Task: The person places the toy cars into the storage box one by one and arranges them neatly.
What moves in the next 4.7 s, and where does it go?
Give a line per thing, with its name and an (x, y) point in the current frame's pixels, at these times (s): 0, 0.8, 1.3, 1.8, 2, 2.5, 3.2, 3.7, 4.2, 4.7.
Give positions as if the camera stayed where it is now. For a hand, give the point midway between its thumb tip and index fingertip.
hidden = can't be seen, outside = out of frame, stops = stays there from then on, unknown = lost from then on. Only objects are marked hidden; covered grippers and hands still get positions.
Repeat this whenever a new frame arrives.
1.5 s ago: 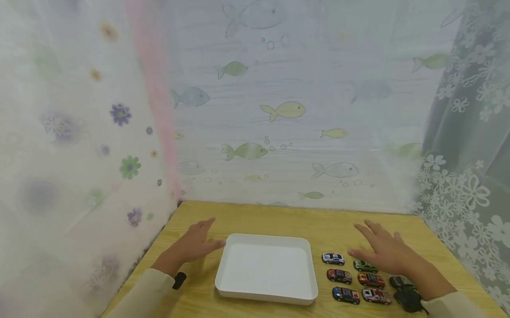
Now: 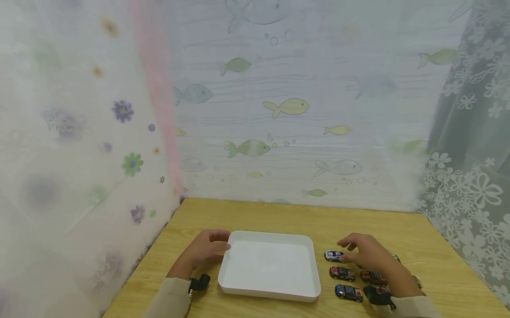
white and blue toy car: (335, 256) (335, 256) (335, 256) (332, 252) (327, 247) (311, 242) (288, 242) (275, 243) (262, 247) (251, 249)
right hand: (336, 253) (337, 257) (337, 257) (332, 253) (327, 249) (312, 244) (289, 243) (276, 245) (264, 247) (252, 250)

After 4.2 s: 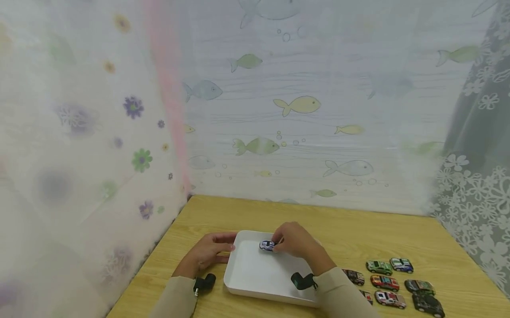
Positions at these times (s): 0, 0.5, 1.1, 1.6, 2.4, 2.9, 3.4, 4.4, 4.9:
white and blue toy car: (269, 246) (258, 248) (255, 249) stops
right hand: (271, 247) (259, 249) (255, 250) (254, 250) (255, 244) (261, 241) (284, 247) (333, 250) (350, 253)

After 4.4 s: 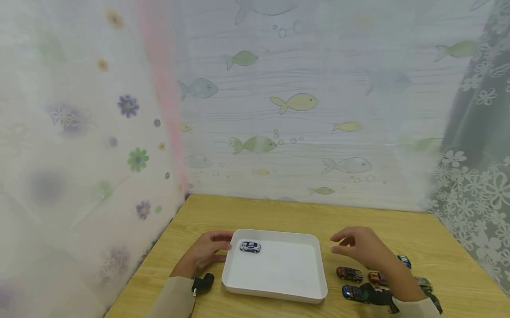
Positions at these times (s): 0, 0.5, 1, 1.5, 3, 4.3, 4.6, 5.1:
red and black toy car: (349, 274) (349, 274) (349, 274) (349, 274) (348, 274) (330, 259) (321, 256) (306, 255)
right hand: (328, 245) (345, 247) (352, 246) (350, 266) (349, 275) (331, 261) (322, 259) (307, 258)

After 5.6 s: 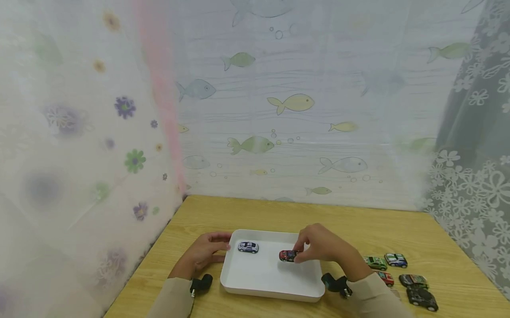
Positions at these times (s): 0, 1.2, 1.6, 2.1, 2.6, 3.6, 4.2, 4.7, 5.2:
red and black toy car: (291, 256) (262, 261) (257, 263) (249, 261) stops
right hand: (292, 258) (264, 262) (258, 264) (252, 264) (248, 263) (251, 259) (268, 252) (289, 253) (315, 256)

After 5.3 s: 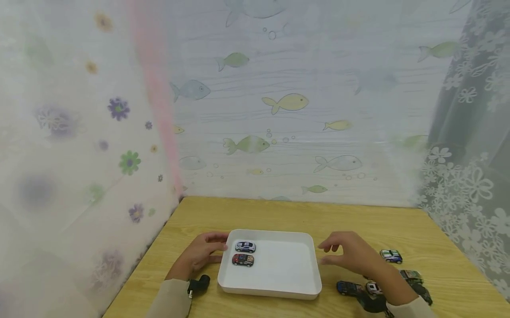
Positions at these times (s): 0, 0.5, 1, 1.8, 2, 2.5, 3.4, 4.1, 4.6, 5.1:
blue and black toy car: (349, 289) (349, 289) (349, 290) (347, 285) (346, 284) (342, 277) (342, 276) (342, 277) (340, 270) (329, 259)
right hand: (316, 254) (334, 264) (348, 284) (349, 288) (347, 284) (342, 279) (342, 280) (343, 280) (340, 275) (330, 264)

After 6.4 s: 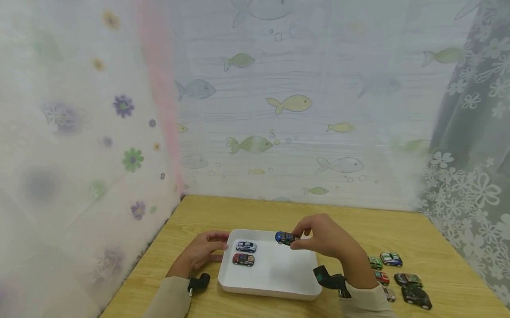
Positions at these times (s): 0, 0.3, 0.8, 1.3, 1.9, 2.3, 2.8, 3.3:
blue and black toy car: (288, 238) (276, 241) (261, 249) (251, 258) (242, 269) (238, 274) stops
right hand: (289, 243) (277, 245) (262, 253) (253, 262) (243, 270) (238, 275) stops

